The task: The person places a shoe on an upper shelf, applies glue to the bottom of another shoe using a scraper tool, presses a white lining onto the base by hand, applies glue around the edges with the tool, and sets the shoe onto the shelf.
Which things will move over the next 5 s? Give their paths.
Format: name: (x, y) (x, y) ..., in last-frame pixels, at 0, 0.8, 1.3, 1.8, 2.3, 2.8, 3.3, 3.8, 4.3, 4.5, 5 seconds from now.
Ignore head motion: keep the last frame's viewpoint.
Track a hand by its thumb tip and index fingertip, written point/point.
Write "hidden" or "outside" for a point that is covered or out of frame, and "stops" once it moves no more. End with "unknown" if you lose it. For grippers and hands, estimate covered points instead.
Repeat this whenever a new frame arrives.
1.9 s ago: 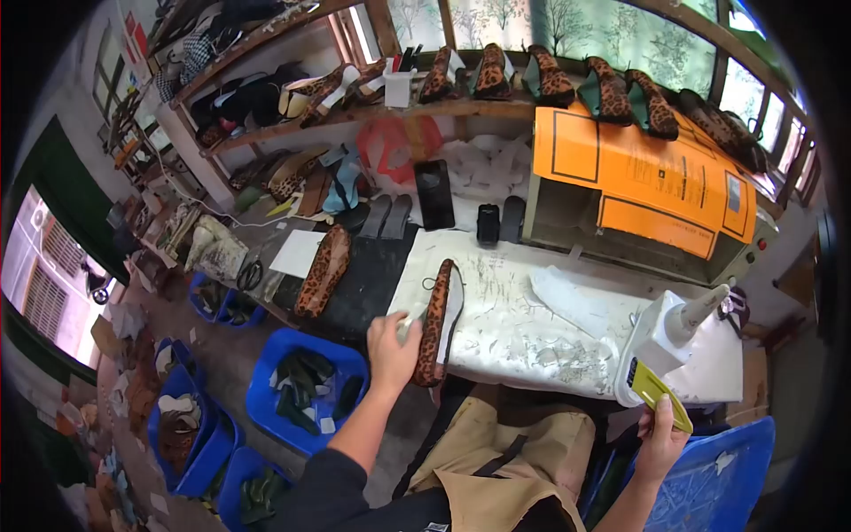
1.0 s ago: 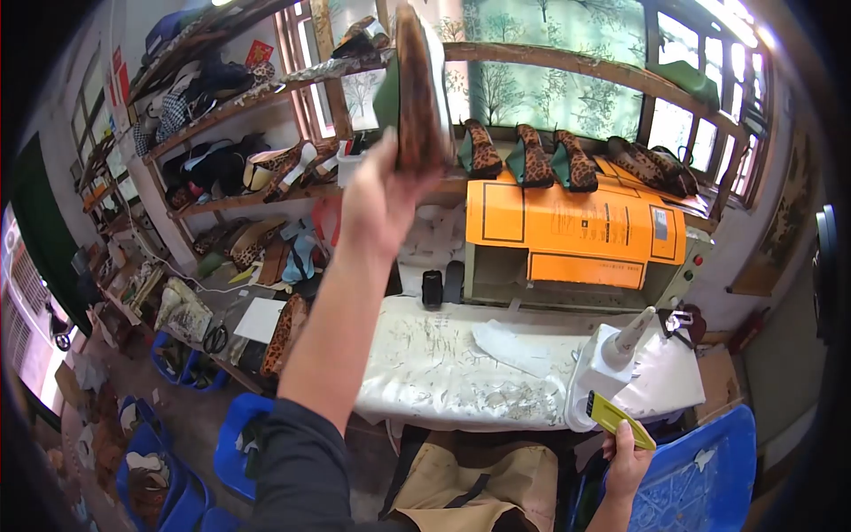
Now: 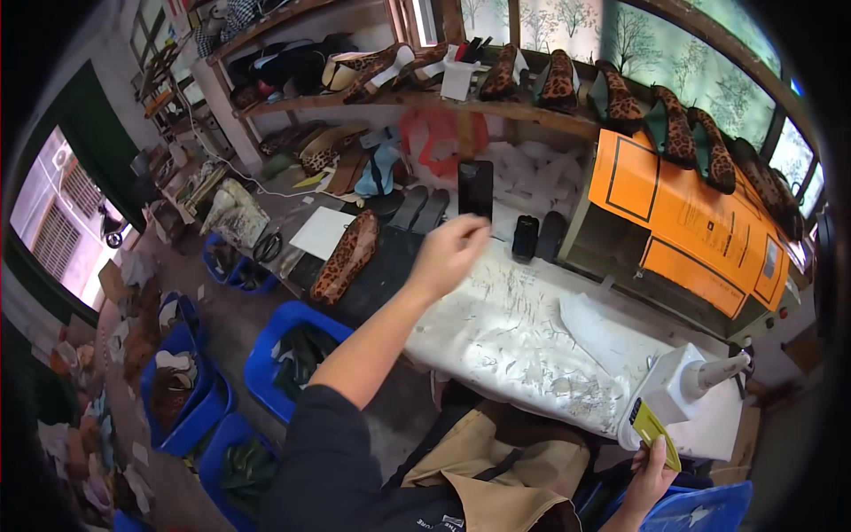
leopard-print shoe: (346, 258) (346, 258) (346, 258) (364, 252) (498, 336) (584, 398) (580, 396) (595, 420) (592, 420) (582, 419) (580, 401)
yellow-green glue scraper brush: (656, 435) (656, 448) (657, 444) (636, 438) (674, 454) (657, 441) (657, 440) (635, 429) (619, 432) (602, 445) (659, 454)
left hand: (485, 236)/(487, 235) outside (406, 111)/(398, 112) (367, 261)/(348, 244) (468, 316)/(489, 315) (563, 384)/(575, 387) (561, 385)/(574, 386) (583, 389)/(599, 404) (582, 389)/(599, 397) (573, 394)/(589, 404) (556, 365)/(577, 383)
right hand: (661, 439)/(649, 439) (657, 449)/(646, 448) (663, 450)/(654, 446) (645, 445)/(634, 441) (674, 457)/(662, 460) (656, 443)/(650, 452) (659, 441)/(647, 448) (642, 429)/(636, 436) (616, 437)/(620, 441) (604, 445)/(608, 451) (656, 458)/(648, 462)

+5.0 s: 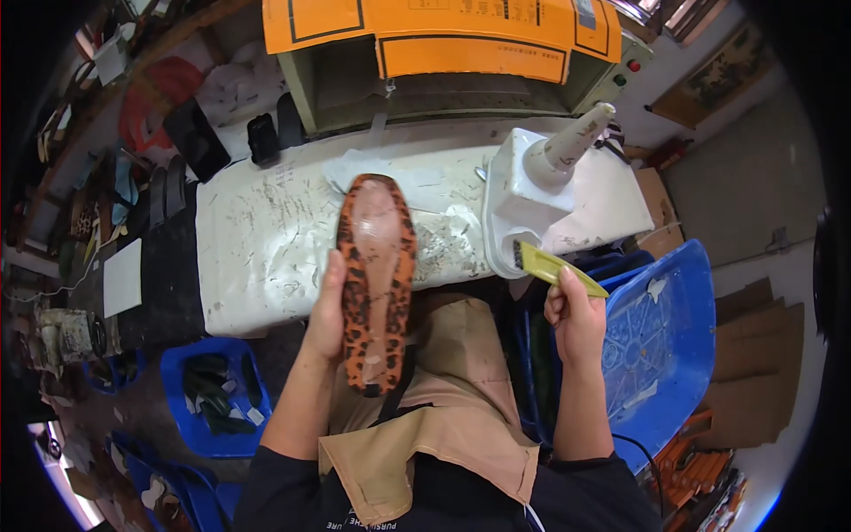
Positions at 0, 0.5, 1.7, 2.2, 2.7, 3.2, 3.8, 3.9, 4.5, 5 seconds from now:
leopard-print shoe: (375, 282) (255, 251) (254, 251) (253, 251) (275, 248) (337, 231) (348, 236) stops
yellow-green glue scraper brush: (558, 270) (539, 262) stops
white sole-shaped lining: (386, 172) (386, 172) (352, 177) (397, 171) (426, 212) (346, 275) (333, 228) stops
left hand: (336, 252)/(387, 250) (212, 245)/(260, 226) (213, 247)/(253, 212) (212, 245)/(254, 210) (231, 238)/(277, 205) (296, 216)/(345, 199) unknown
right hand: (557, 277)/(550, 285) (473, 280)/(466, 311) (358, 169)/(369, 160) (388, 129)/(388, 137) (441, 156)/(433, 152) (355, 209)/(359, 207) (318, 163)/(323, 162) (318, 162)/(322, 161) (342, 178)/(319, 164) (384, 283)/(343, 262)

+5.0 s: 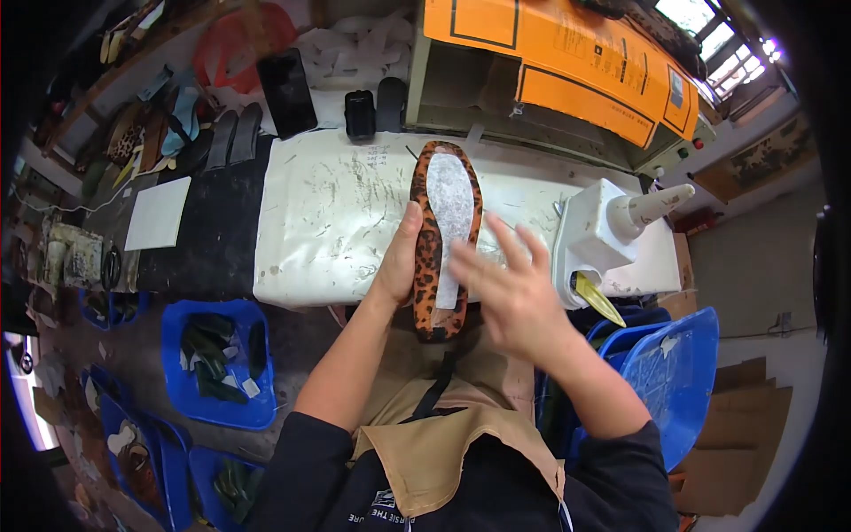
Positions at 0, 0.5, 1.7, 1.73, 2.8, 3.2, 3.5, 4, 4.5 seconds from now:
leopard-print shoe: (444, 239) (437, 238) (451, 262) (456, 265) (514, 313) (497, 302) (497, 307) (505, 310) (512, 314)
yellow-green glue scraper brush: (597, 299) (597, 299) (635, 307) (634, 306) (577, 305) (638, 310) (647, 316) (609, 297) (612, 299)
white sole-shaped lining: (451, 223) (441, 218) (451, 249) (454, 252) (523, 305) (505, 293) (502, 298) (511, 303) (518, 307)
left hand: (408, 206)/(453, 201) (401, 202)/(446, 198) (410, 225)/(453, 229) (416, 226)/(459, 231) (500, 267)/(527, 284) (477, 260)/(507, 271) (479, 266)/(506, 274) (490, 271)/(513, 281) (499, 278)/(519, 288)
right hand: (485, 288)/(452, 260) (482, 265)/(454, 238) (631, 305)/(619, 321) (631, 306)/(619, 322) (573, 313)/(580, 315) (633, 317)/(622, 324) (629, 320)/(620, 326) (604, 302)/(602, 307) (616, 299)/(601, 312)

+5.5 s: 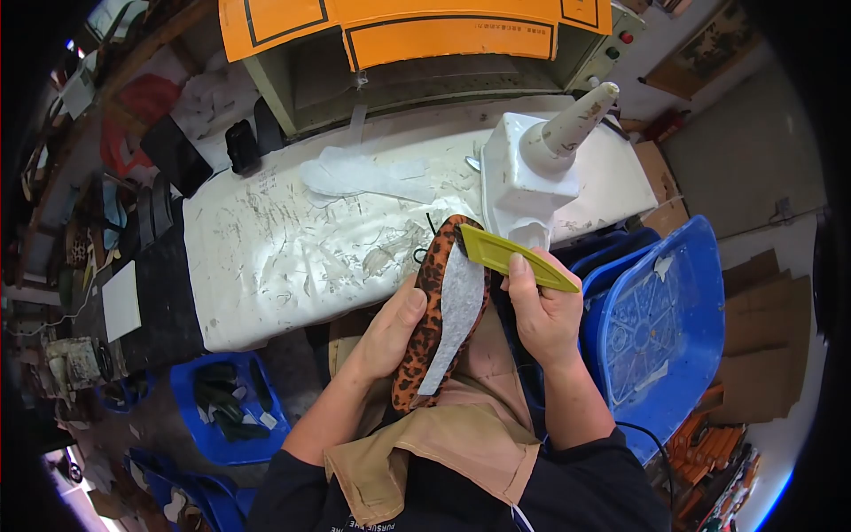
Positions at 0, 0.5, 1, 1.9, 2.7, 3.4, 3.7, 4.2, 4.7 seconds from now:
yellow-green glue scraper brush: (517, 259) (509, 270) (498, 290) (564, 276) (554, 247) (489, 303) (490, 303) (493, 310) (489, 325)
white sole-shaped lining: (456, 309) (455, 308) (451, 307) (440, 298) (440, 298) (445, 300) (446, 297) stops
left hand: (420, 293)/(447, 278) (418, 287)/(446, 274) (414, 283)/(445, 276) (395, 269)/(445, 278) (394, 268)/(444, 273) (402, 267)/(453, 278) (402, 266)/(451, 278) stops
right hand: (514, 264)/(509, 281) (510, 278)/(502, 290) (494, 298)/(497, 306) (561, 283)/(557, 296) (558, 250)/(549, 265) (487, 311)/(493, 318) (488, 312)/(494, 318) (494, 318)/(501, 325) (489, 333)/(500, 340)

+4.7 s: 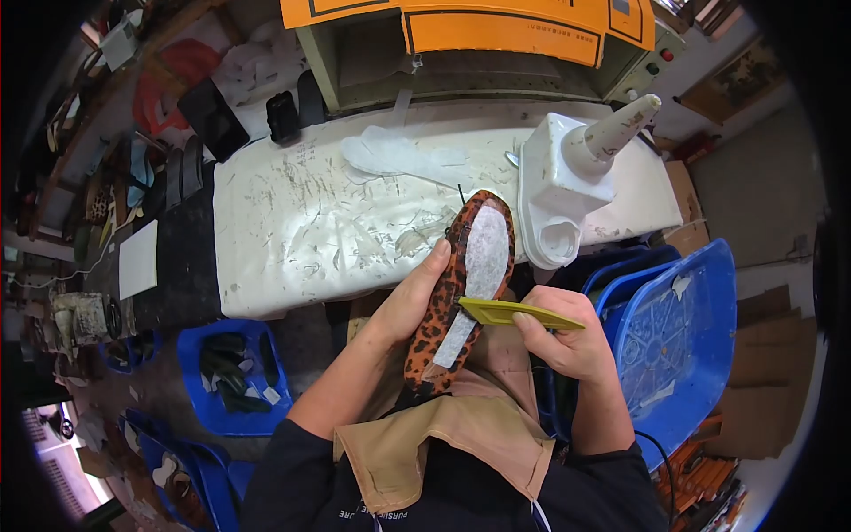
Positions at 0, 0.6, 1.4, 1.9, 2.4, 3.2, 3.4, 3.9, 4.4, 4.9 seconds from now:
leopard-print shoe: (463, 291) (457, 290) (461, 298) (461, 298) (460, 298) (459, 296) (456, 294) (433, 271) (439, 275) (456, 270)
yellow-green glue scraper brush: (519, 314) (497, 343) (537, 264) (524, 295) (521, 311) (502, 342) (481, 372) (592, 257) (583, 249) (509, 318)
white sole-shaped lining: (479, 279) (473, 277) (481, 290) (479, 290) (480, 288) (477, 285) (475, 282) (433, 253) (444, 258) (469, 253)
left hand: (442, 242)/(486, 252) (437, 238)/(481, 248) (444, 250)/(484, 261) (445, 253)/(484, 266) (445, 250)/(482, 265) (440, 244)/(485, 255) (441, 245)/(481, 261) (400, 239)/(459, 248) (401, 241)/(451, 243) (425, 230)/(467, 235)
right hand: (518, 322)/(528, 331) (498, 350)/(508, 356) (535, 274)/(535, 285) (522, 302)/(527, 309) (520, 320)/(529, 326) (504, 349)/(513, 353) (489, 370)/(496, 373) (594, 260)/(584, 273) (583, 249)/(572, 265) (507, 326)/(507, 343)

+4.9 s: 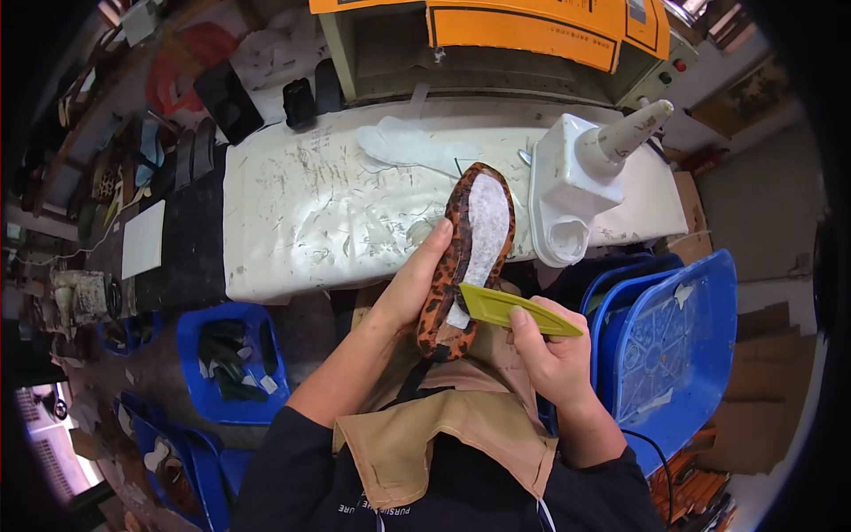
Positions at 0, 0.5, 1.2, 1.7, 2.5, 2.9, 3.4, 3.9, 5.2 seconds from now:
leopard-print shoe: (468, 261) (468, 266) (472, 289) (453, 334) (464, 362) (453, 354) (365, 219) (401, 269) (438, 282)
yellow-green glue scraper brush: (519, 310) (504, 336) (484, 353) (457, 356) (446, 356) (486, 346) (646, 259) (533, 259) (487, 260)
white sole-shaped lining: (481, 245) (485, 245) (494, 276) (454, 339) (491, 367) (482, 362) (349, 197) (398, 288) (441, 316)
left hand: (440, 220)/(479, 227) (449, 227)/(485, 235) (464, 236)/(504, 263) (487, 279)/(499, 305) (478, 343)/(500, 327) (486, 314)/(499, 317) (323, 224)/(379, 201) (344, 228)/(418, 218) (391, 231)/(453, 227)
right hand: (517, 318)/(516, 334) (503, 345)/(511, 354) (489, 358)/(490, 361) (468, 361)/(464, 356) (457, 361)/(461, 357) (502, 350)/(501, 345) (646, 269)/(637, 273) (539, 270)/(527, 285) (488, 271)/(494, 280)

